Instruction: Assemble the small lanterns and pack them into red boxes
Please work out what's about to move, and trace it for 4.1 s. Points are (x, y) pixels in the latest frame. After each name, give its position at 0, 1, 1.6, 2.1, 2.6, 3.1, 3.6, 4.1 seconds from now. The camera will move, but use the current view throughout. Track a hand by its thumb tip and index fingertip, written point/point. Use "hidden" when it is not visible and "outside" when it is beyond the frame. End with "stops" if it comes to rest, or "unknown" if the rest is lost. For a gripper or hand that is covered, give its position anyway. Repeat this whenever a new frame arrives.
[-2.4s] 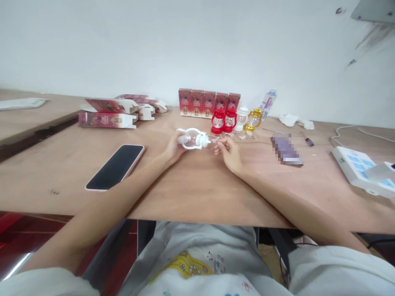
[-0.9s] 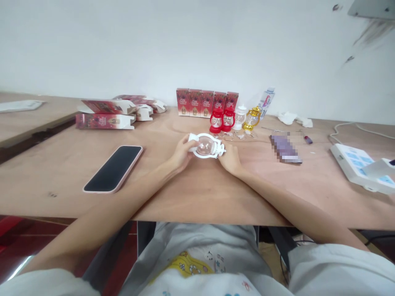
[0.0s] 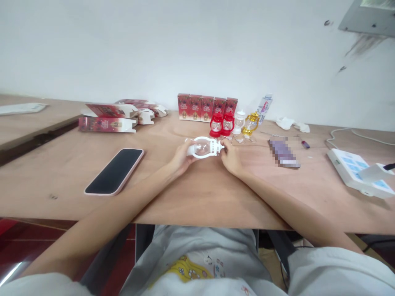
white mini lantern: (204, 148) (205, 148) (208, 148) (201, 144) (209, 146) (218, 143) (253, 153) (254, 152)
red cardboard lantern box: (111, 110) (111, 110) (111, 110) (111, 110) (111, 110) (111, 110) (111, 111) (200, 143)
left hand: (197, 142)/(199, 142) (198, 143)/(198, 143) (203, 147)/(199, 144) (202, 147)/(196, 139) (208, 149)/(200, 143) (186, 129)/(179, 119) (137, 101)/(128, 103) (206, 151)/(203, 149)
right hand: (224, 152)/(217, 148) (224, 153)/(218, 149) (223, 151)/(219, 149) (212, 152)/(208, 152) (210, 150)/(225, 129) (213, 147)/(225, 134) (247, 155)/(258, 139) (218, 148)/(222, 128)

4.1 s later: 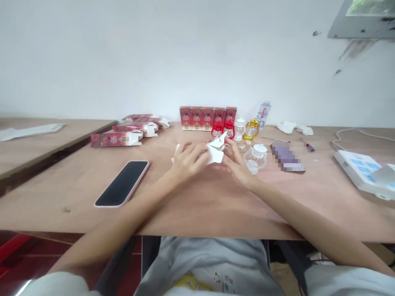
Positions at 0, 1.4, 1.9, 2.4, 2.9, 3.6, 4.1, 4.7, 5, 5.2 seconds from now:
white mini lantern: (256, 159) (256, 159) (256, 159) (256, 159) (256, 159) (256, 159) (256, 159) (255, 157) (233, 129) (217, 127)
red cardboard lantern box: (201, 154) (199, 159) (197, 160) (196, 161) (196, 166) (203, 167) (201, 152) (209, 160) stops
left hand: (209, 159)/(205, 158) (209, 182)/(223, 170) (210, 171)/(213, 161) (209, 169)/(212, 157) (212, 173)/(214, 162) (218, 186)/(219, 173) (205, 156)/(191, 130) (215, 167)/(198, 147) stops
right hand: (219, 157)/(222, 137) (219, 168)/(219, 161) (216, 167)/(218, 156) (222, 161)/(217, 154) (215, 169)/(217, 162) (211, 180)/(211, 157) (208, 184)/(198, 177) (252, 159)/(251, 142) (232, 134)/(240, 98) (214, 130)/(222, 100)

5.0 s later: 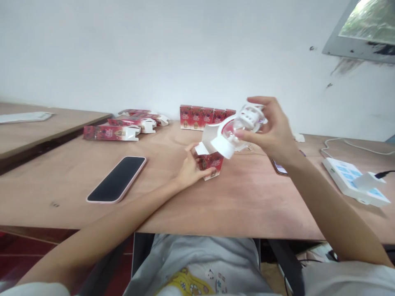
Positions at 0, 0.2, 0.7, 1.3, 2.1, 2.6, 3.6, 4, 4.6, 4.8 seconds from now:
white mini lantern: (238, 130) (221, 128) (214, 139) (215, 151) hidden hidden hidden hidden hidden hidden
red cardboard lantern box: (210, 162) (212, 161) (212, 161) (213, 161) (211, 160) (210, 160) (183, 123) stops
left hand: (214, 169)/(200, 147) (215, 169)/(201, 147) (215, 169)/(200, 146) (214, 172)/(208, 143) (211, 170)/(198, 135) (211, 168)/(199, 135) (204, 171)/(198, 159) (204, 172)/(199, 160) (202, 172)/(200, 160) (201, 173)/(200, 160)
right hand: (235, 135)/(245, 102) (217, 131)/(226, 102) (205, 145)/(215, 128) (223, 135)/(215, 143) (216, 142)/(204, 137) (212, 145)/(200, 138) (183, 123)/(176, 109) (187, 120)/(180, 105) (214, 128)/(211, 127) (216, 127)/(212, 129)

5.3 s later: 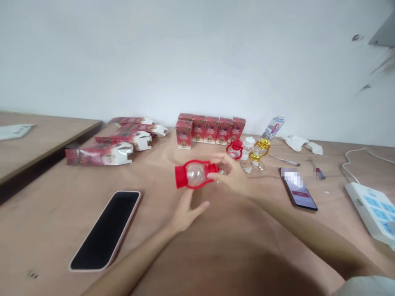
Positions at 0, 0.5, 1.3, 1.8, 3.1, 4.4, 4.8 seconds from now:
red mini lantern: (196, 174) (183, 189) (197, 189) (210, 202) (215, 201) stops
left hand: (206, 200)/(202, 182) (198, 187)/(189, 175) (204, 184)/(198, 171) (209, 193)/(209, 179) (209, 194)/(209, 178) (205, 192)/(202, 179) (202, 183)/(200, 177)
right hand: (207, 175)/(208, 160) (213, 180)/(212, 169) (219, 201)/(211, 195) (220, 199)/(216, 201) (229, 198)/(228, 196) (241, 184)/(236, 180) (236, 170)/(231, 165)

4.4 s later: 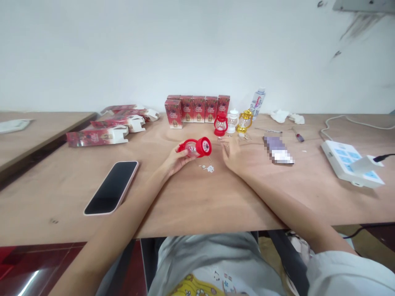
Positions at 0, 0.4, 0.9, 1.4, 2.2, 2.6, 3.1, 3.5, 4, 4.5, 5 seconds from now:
red mini lantern: (195, 148) (195, 147) (194, 148) (195, 149) (196, 151) (193, 147) (193, 147) (195, 149) (195, 151) (194, 149) (188, 143)
left hand: (191, 151)/(189, 144) (188, 144)/(187, 143) (186, 146)/(188, 142) (188, 148)/(188, 143) (189, 150)/(188, 144) (185, 146)/(185, 141) (185, 147)/(186, 141) (187, 149)/(188, 143) (189, 150)/(190, 143) (188, 149)/(188, 143) (179, 140)/(183, 140)
right hand: (223, 145)/(219, 142) (222, 140)/(218, 137) (223, 138)/(222, 139) (212, 148)/(213, 146) (208, 154)/(202, 153) (206, 164)/(204, 163) (203, 166)/(205, 166) (211, 148)/(209, 148) (207, 153)/(203, 154) (204, 159)/(198, 153) (208, 157)/(206, 146)

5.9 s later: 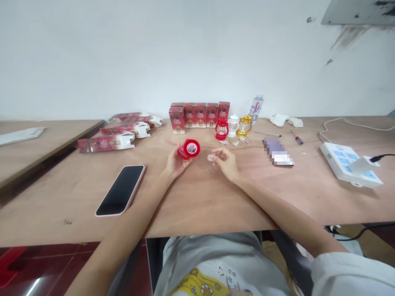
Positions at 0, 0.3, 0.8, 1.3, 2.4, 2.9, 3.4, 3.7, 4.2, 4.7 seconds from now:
red mini lantern: (189, 150) (194, 152) (196, 154) (197, 154) (199, 156) stops
left hand: (181, 143)/(187, 144) (186, 145)/(193, 145) (189, 146)/(196, 146) (190, 147)/(197, 146) stops

